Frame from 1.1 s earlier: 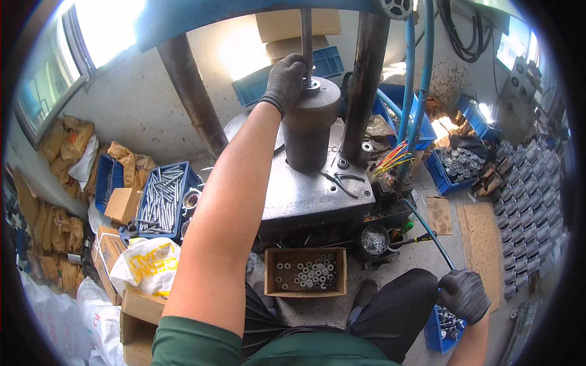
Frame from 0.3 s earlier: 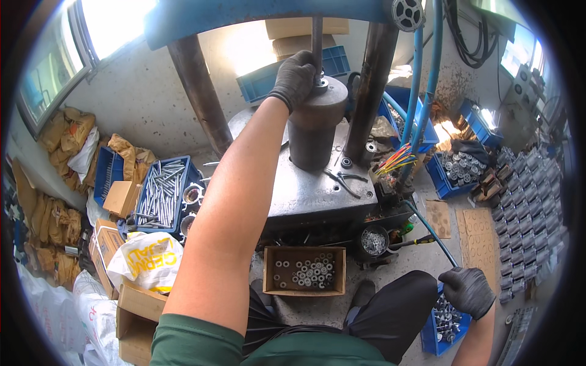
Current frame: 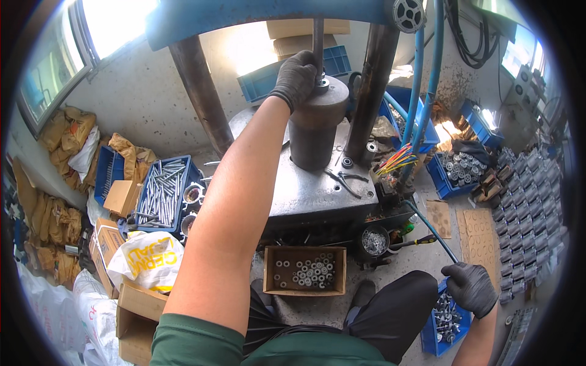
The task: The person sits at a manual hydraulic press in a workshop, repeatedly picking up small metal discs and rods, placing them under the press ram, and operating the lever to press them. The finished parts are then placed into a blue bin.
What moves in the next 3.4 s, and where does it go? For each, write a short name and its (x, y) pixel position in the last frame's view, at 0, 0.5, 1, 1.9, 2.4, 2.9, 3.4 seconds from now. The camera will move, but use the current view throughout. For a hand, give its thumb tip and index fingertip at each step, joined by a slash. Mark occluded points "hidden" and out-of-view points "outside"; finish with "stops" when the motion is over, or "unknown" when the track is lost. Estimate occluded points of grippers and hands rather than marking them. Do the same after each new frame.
press lever with ball knob: (435, 234) (436, 234) (444, 226) (456, 181) (451, 230) stops
steel pressing tube: (318, 48) (319, 48) (324, 49) (372, 130) (320, 191) (322, 190) (316, 191)
metal shaft with disc fitting: (322, 85) (323, 84) (327, 85) (328, 185) (326, 235) (326, 250) (252, 175)
left hand: (312, 69)/(321, 64) (313, 69)/(322, 64) (314, 70)/(327, 64) (350, 117)/(355, 102) (326, 214)/(331, 222) (330, 226)/(334, 234) (238, 158)/(241, 162)
right hand: (452, 280)/(448, 273) (453, 277)/(449, 270) (476, 244)/(472, 236) (473, 128)/(481, 136) (462, 235)/(471, 216) (371, 223)/(372, 213) (346, 218)/(351, 215)

